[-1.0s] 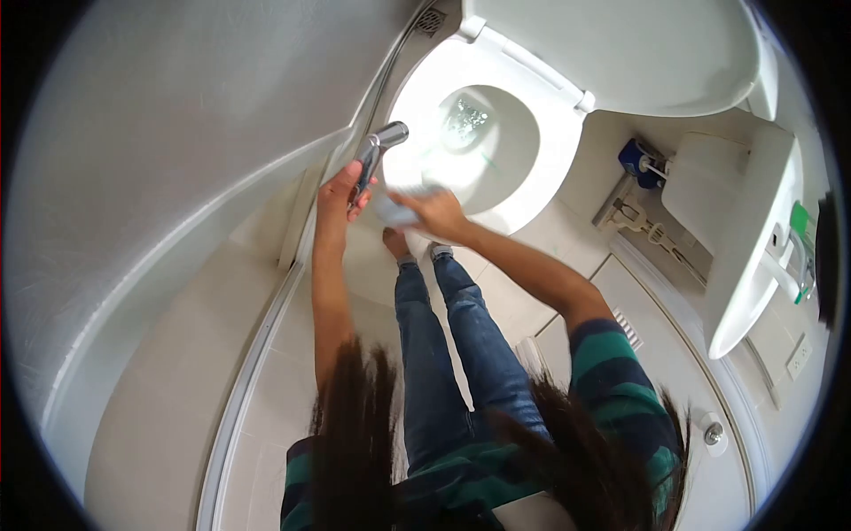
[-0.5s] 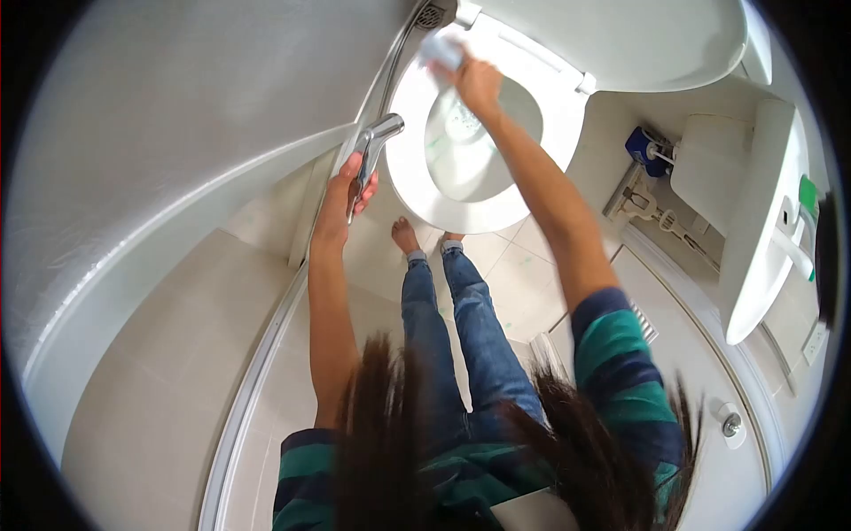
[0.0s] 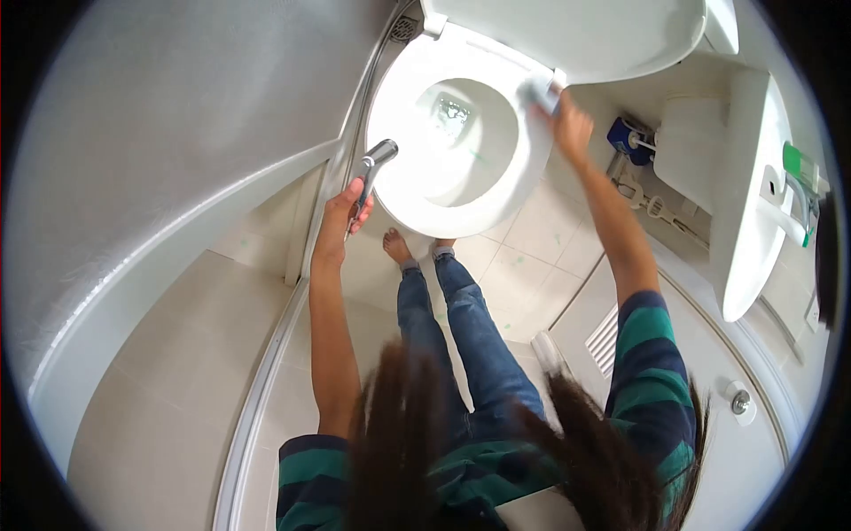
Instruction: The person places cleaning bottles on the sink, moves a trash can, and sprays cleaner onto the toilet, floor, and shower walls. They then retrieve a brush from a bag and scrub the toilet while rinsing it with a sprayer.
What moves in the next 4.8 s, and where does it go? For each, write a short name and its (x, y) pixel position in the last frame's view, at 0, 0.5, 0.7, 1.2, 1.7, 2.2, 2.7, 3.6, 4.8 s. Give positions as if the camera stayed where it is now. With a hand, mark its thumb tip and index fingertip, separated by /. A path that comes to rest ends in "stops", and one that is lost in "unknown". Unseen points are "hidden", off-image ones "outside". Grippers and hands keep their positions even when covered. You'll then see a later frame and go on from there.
chrome bidet sprayer: (367, 173) (357, 175) (353, 180) (292, 172) (348, 128) outside outside (388, 8) (445, 68)
light blue scrub brush: (544, 97) (579, 142) (533, 205) (585, 226) (641, 94) (624, 25) outside (695, 51) (510, 69)
white toilet seat: (461, 135) (461, 135) (461, 135) (490, 133) (554, 13) (564, 1) stops
left hand: (352, 177)/(369, 200) (343, 178)/(355, 202) (339, 185)/(353, 207) (262, 177)/(305, 185) (317, 126)/(364, 153) outside outside (370, 9)/(405, 40) (447, 80)/(453, 99)
right hand: (532, 108)/(550, 88) (569, 143)/(592, 138) (533, 187)/(545, 188) (599, 204)/(595, 202) (677, 89)/(667, 78) outside outside (683, 56)/(690, 31) (513, 88)/(493, 65)

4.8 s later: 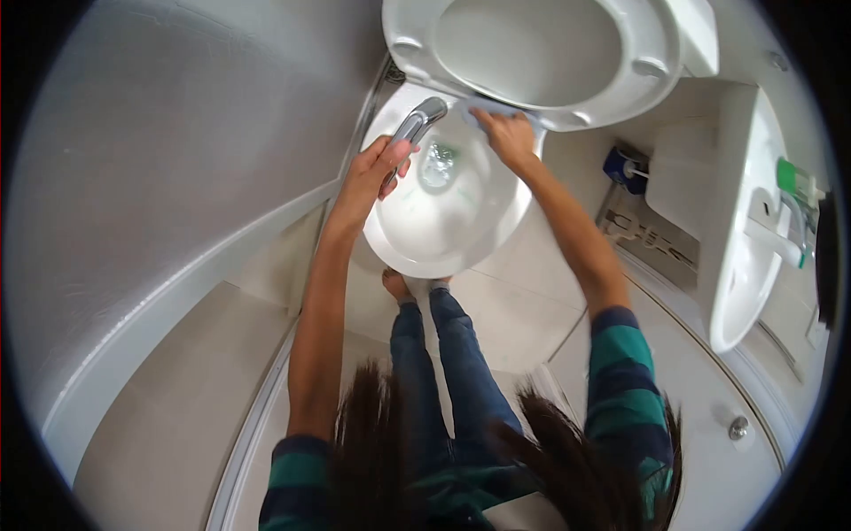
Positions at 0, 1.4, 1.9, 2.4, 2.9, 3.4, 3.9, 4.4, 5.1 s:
chrome bidet sprayer: (408, 131) (314, 217) (360, 220) (502, 199) (423, 203) (311, 205) (373, 194) (390, 204) (526, 201)
light blue scrub brush: (489, 114) (351, 165) (514, 211) (535, 185) (506, 194) (350, 113) (429, 99) (515, 139) (540, 168)
left hand: (407, 145)/(419, 159) (301, 224)/(325, 227) (355, 232)/(368, 235) (509, 203)/(495, 215) (416, 206)/(420, 221) (295, 213)/(320, 222) (360, 201)/(372, 218) (387, 210)/(391, 225) (526, 204)/(509, 221)
right hand: (493, 132)/(472, 111) (345, 179)/(355, 162) (511, 218)/(516, 206) (518, 201)/(509, 182) (487, 197)/(481, 189) (339, 143)/(344, 125) (434, 118)/(420, 103) (507, 148)/(515, 129) (527, 187)/(536, 164)

